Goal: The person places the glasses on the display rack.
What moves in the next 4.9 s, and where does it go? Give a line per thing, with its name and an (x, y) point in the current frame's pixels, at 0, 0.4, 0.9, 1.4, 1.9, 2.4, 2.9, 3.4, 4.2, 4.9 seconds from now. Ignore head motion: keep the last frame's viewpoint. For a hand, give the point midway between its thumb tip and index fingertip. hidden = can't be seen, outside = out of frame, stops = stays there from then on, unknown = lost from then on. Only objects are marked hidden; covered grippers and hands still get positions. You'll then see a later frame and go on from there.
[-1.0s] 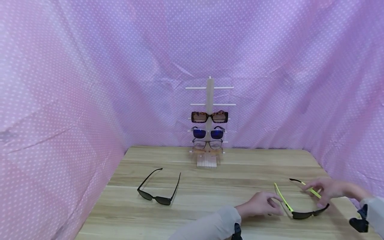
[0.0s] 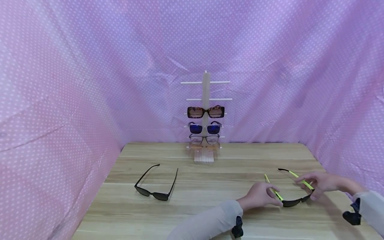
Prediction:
sunglasses with neon yellow arms: (301, 199) (298, 199) (295, 198) (295, 198) (288, 196) (280, 190) (271, 183) (268, 177) (264, 168) (263, 158)
left hand: (284, 201) (283, 202) (279, 201) (279, 203) (273, 200) (265, 193) (256, 186) (253, 178) (249, 168) (247, 157)
right hand: (306, 193) (302, 193) (301, 193) (303, 192) (299, 192) (292, 186) (284, 179) (283, 175) (281, 167) (281, 157)

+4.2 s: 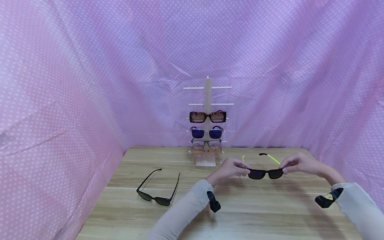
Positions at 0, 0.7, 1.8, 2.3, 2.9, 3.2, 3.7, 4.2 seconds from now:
sunglasses with neon yellow arms: (266, 173) (265, 162) (268, 146) (268, 139) (268, 137) (266, 135) (258, 130) (242, 127)
left hand: (251, 173) (249, 161) (249, 145) (247, 138) (245, 134) (243, 131) (234, 127) (217, 124)
right hand: (283, 172) (283, 161) (287, 143) (289, 137) (291, 135) (289, 133) (282, 127) (264, 124)

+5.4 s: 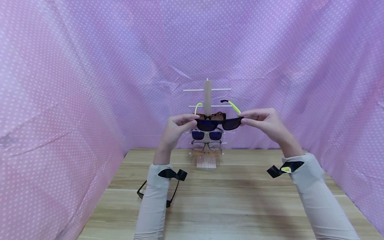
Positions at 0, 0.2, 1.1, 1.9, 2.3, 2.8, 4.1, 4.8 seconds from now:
sunglasses with neon yellow arms: (220, 123) (219, 122) (213, 117) (211, 112) (211, 110) (210, 108) stops
left hand: (196, 120) (194, 119) (192, 113) (190, 108) (191, 107) (190, 105) stops
right hand: (241, 119) (240, 118) (234, 114) (229, 110) (229, 107) (228, 104) stops

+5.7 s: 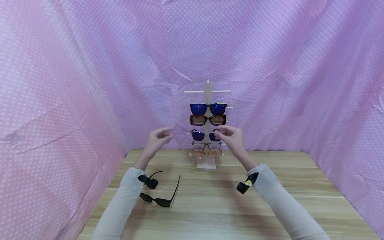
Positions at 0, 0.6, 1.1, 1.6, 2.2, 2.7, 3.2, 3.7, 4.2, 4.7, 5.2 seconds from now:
black sunglasses: (154, 200) (154, 200) (154, 200) (154, 200) (155, 198) (155, 198) (159, 196) (164, 192) (169, 184) (171, 176) (170, 163)
left hand: (170, 133) (154, 153) (148, 168) (144, 182) (140, 191) (138, 193) (143, 191) (146, 187) (151, 179) (151, 173) (148, 168)
right hand: (214, 131) (195, 156) (185, 171) (178, 185) (170, 198) (170, 199) (174, 197) (178, 193) (183, 184) (186, 173) (184, 154)

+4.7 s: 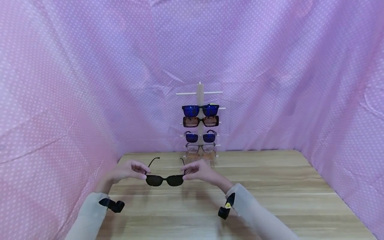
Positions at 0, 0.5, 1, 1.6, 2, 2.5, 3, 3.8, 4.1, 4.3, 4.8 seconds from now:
black sunglasses: (164, 180) (163, 167) (163, 155) (165, 143) (169, 134) (178, 126) (191, 116) (202, 106) (201, 103) (201, 100) (200, 97)
left hand: (145, 177) (141, 172) (140, 164) (142, 152) (145, 143) (153, 132) (164, 117) (179, 100) (179, 96) (178, 95) (178, 93)
right hand: (180, 176) (177, 157) (174, 142) (177, 129) (184, 119) (196, 112) (209, 105) (223, 98) (222, 97) (221, 95) (219, 92)

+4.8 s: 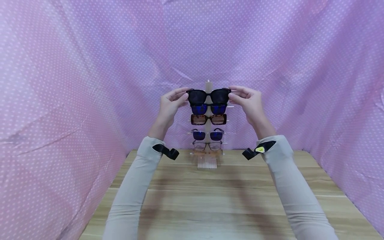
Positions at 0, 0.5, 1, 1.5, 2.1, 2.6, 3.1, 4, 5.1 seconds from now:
left hand: (187, 91) (187, 89) (188, 90) (189, 90) (188, 89) (188, 90) (188, 90) (183, 101) (178, 143)
right hand: (228, 90) (228, 89) (229, 88) (229, 88) (229, 89) (229, 90) (229, 90) (236, 103) (235, 147)

